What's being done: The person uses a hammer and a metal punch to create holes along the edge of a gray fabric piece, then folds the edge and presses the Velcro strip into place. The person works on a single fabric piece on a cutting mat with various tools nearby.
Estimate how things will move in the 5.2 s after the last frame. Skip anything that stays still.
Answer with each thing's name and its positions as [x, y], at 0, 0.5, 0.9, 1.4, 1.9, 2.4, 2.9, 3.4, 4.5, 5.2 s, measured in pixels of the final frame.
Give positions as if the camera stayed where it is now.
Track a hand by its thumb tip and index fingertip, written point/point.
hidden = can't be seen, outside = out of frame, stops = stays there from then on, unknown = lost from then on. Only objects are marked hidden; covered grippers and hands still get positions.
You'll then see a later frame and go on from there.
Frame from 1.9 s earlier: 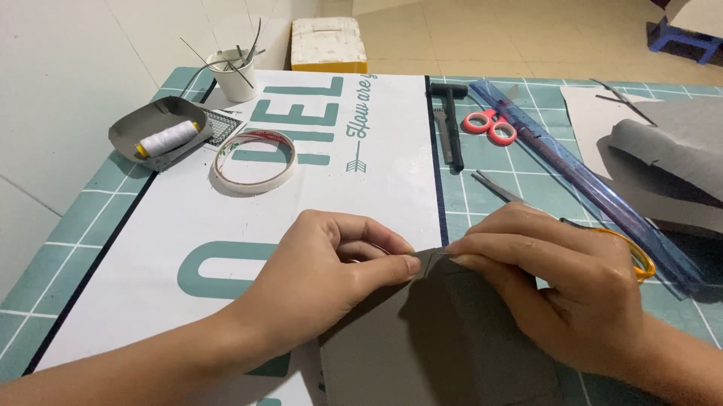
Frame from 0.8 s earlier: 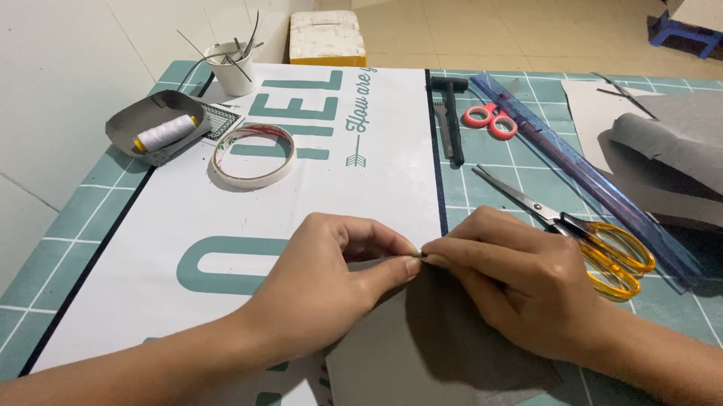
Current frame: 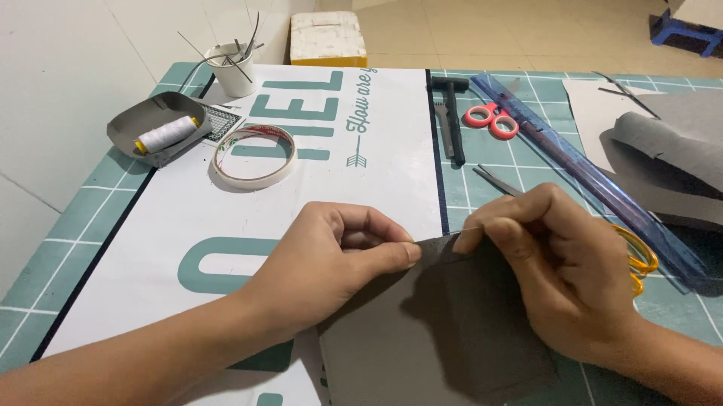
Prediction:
gray rectangular fabric piece: [435, 327] [433, 332] [433, 334] [434, 335] [432, 335] [424, 335] [422, 338] [425, 330] [427, 334] [429, 335]
thin sewing needle: [465, 230] [447, 248] [444, 250] [445, 251] [429, 261] [423, 249] [433, 249] [452, 239] [437, 248] [437, 250]
right hand: [496, 223]/[488, 239] [472, 244]/[466, 253] [472, 249]/[466, 257] [470, 251]/[464, 258] [463, 267]/[438, 255] [444, 248]/[430, 246] [463, 251]/[459, 260] [483, 239]/[478, 249] [468, 246]/[454, 250] [466, 247]/[456, 253]

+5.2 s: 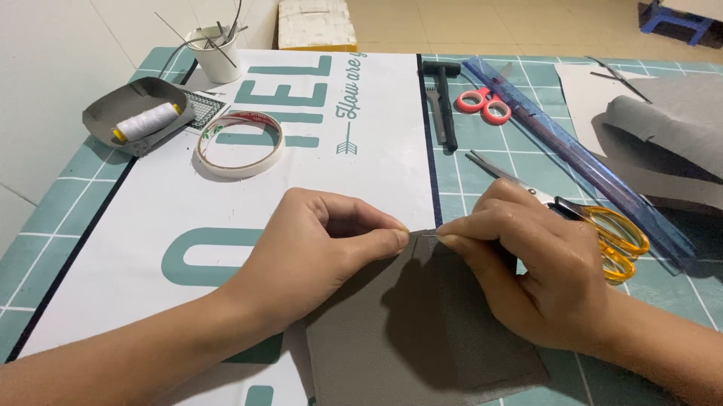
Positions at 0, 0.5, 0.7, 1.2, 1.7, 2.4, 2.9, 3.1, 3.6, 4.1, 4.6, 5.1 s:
thin sewing needle: [428, 235] [428, 237] [428, 237] [422, 241] [415, 234] [421, 229] [427, 233] [428, 233] [459, 216] [426, 234] [426, 233] [427, 239]
right hand: [458, 231]/[448, 238] [456, 236]/[447, 241] [455, 239]/[447, 240] [449, 250]/[433, 242] [441, 234]/[424, 238] [448, 228]/[433, 237] [458, 229]/[447, 243] [456, 230]/[453, 244] [483, 215]/[481, 228] [456, 235]/[450, 238] [459, 235]/[451, 241] [453, 247]/[451, 249]

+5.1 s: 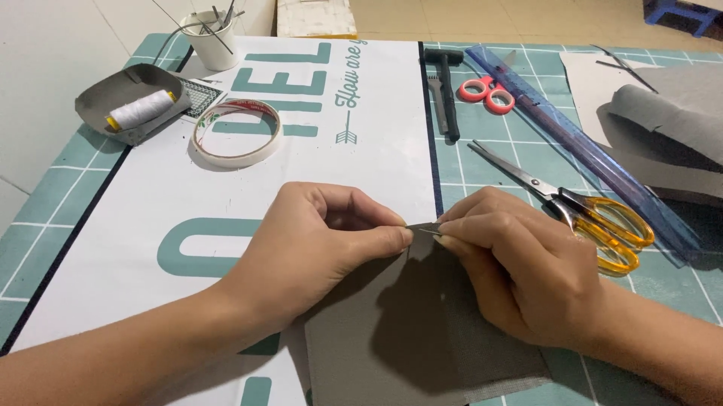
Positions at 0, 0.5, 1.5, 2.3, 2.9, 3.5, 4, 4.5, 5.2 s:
thin sewing needle: [428, 231] [426, 231] [419, 234] [429, 227] [440, 222] [430, 228] [429, 226] [428, 228] [425, 235]
right hand: [455, 239]/[453, 241] [454, 239]/[445, 237] [444, 240]/[430, 243] [459, 226]/[455, 236] [471, 222]/[468, 225] [460, 238]/[456, 238] [453, 238]/[455, 239] [453, 238]/[451, 238] [452, 250]/[437, 247]

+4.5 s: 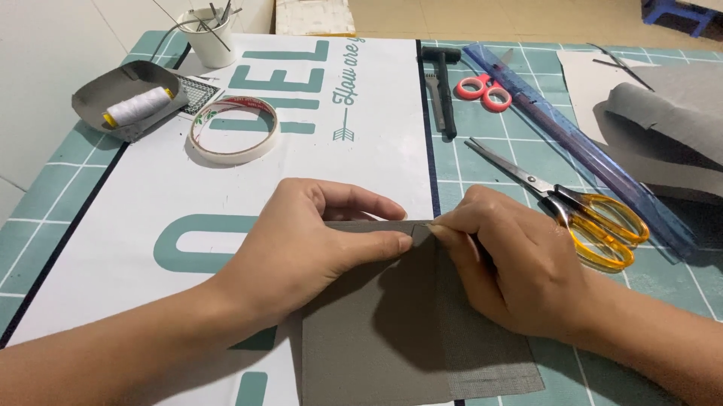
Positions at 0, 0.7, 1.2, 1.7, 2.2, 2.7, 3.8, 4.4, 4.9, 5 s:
gray rectangular fabric piece: [416, 315] [418, 319] [422, 319] [417, 317] [417, 318] [417, 319] [417, 320] [428, 323] stops
thin sewing needle: [424, 223] [421, 230] [414, 231] [426, 228] [442, 214] [428, 226] [425, 230] [417, 234] [426, 224] [431, 224]
left hand: [410, 240]/[405, 222] [408, 240]/[403, 246] [413, 242]/[417, 247] [409, 236]/[406, 249] [405, 233]/[398, 247] [402, 229]/[402, 248] [404, 233]/[401, 248] [410, 244]/[418, 248] stops
right hand: [448, 233]/[446, 233] [447, 245]/[432, 242] [439, 235]/[431, 243] [450, 236]/[447, 237] [472, 218]/[472, 226] [460, 237]/[452, 240] [456, 240]/[448, 247] [441, 242]/[434, 252] [443, 230]/[435, 229] [452, 232]/[438, 220]

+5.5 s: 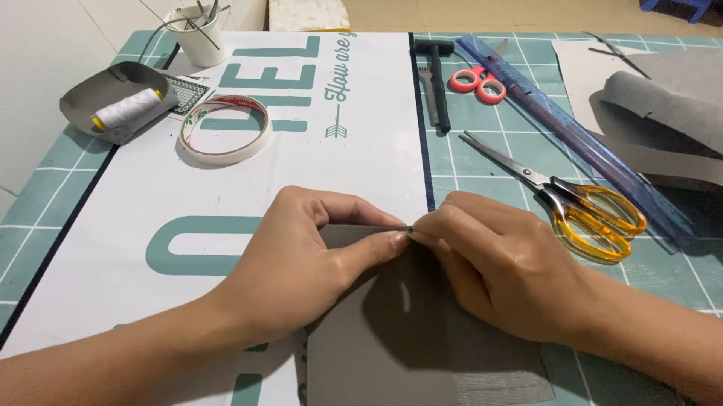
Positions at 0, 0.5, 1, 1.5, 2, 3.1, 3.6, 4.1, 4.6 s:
gray rectangular fabric piece: [423, 319] [415, 316] [409, 313] [413, 315] [412, 314] [414, 315] [416, 316] [417, 315] [413, 309]
thin sewing needle: [409, 230] [425, 230] [423, 217] [419, 223] [419, 223] [414, 227] [406, 228] [407, 224] [426, 219]
left hand: [402, 237]/[409, 244] [398, 232]/[402, 241] [393, 224]/[394, 237] [395, 226]/[397, 239] [387, 229]/[391, 237] [393, 229]/[394, 238] [395, 229]/[401, 235] [398, 227]/[407, 232] [394, 221]/[402, 236]
right hand: [442, 234]/[423, 241] [458, 234]/[449, 237] [454, 216]/[451, 225] [449, 226]/[437, 230] [452, 228]/[438, 230] [451, 244]/[427, 235] [448, 230]/[417, 234] [440, 228]/[420, 233] [457, 219]/[446, 226]

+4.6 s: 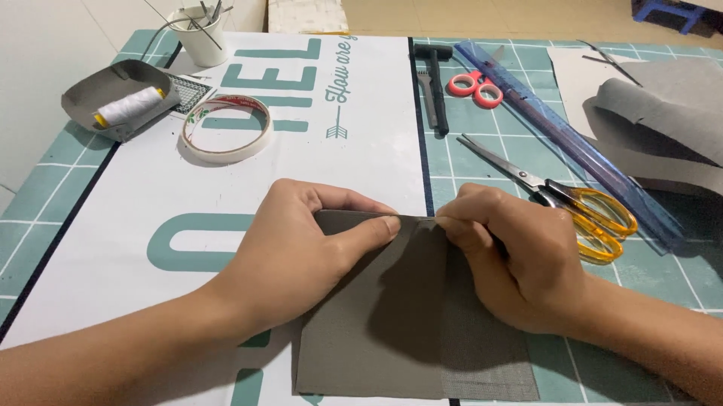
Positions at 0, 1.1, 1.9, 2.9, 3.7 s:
gray rectangular fabric piece: [413, 307] [413, 308] [416, 306] [415, 296] [297, 337]
thin sewing needle: [427, 219] [432, 221] [441, 222] [448, 209] [430, 192]
left hand: [395, 221]/[403, 236] [395, 216]/[404, 229] [403, 229]/[410, 222] [401, 230]/[412, 212] [363, 330]/[394, 240]
right hand: [457, 219]/[446, 226] [460, 224]/[449, 227] [467, 226]/[464, 228] [482, 198]/[486, 212] [445, 171]/[458, 198]

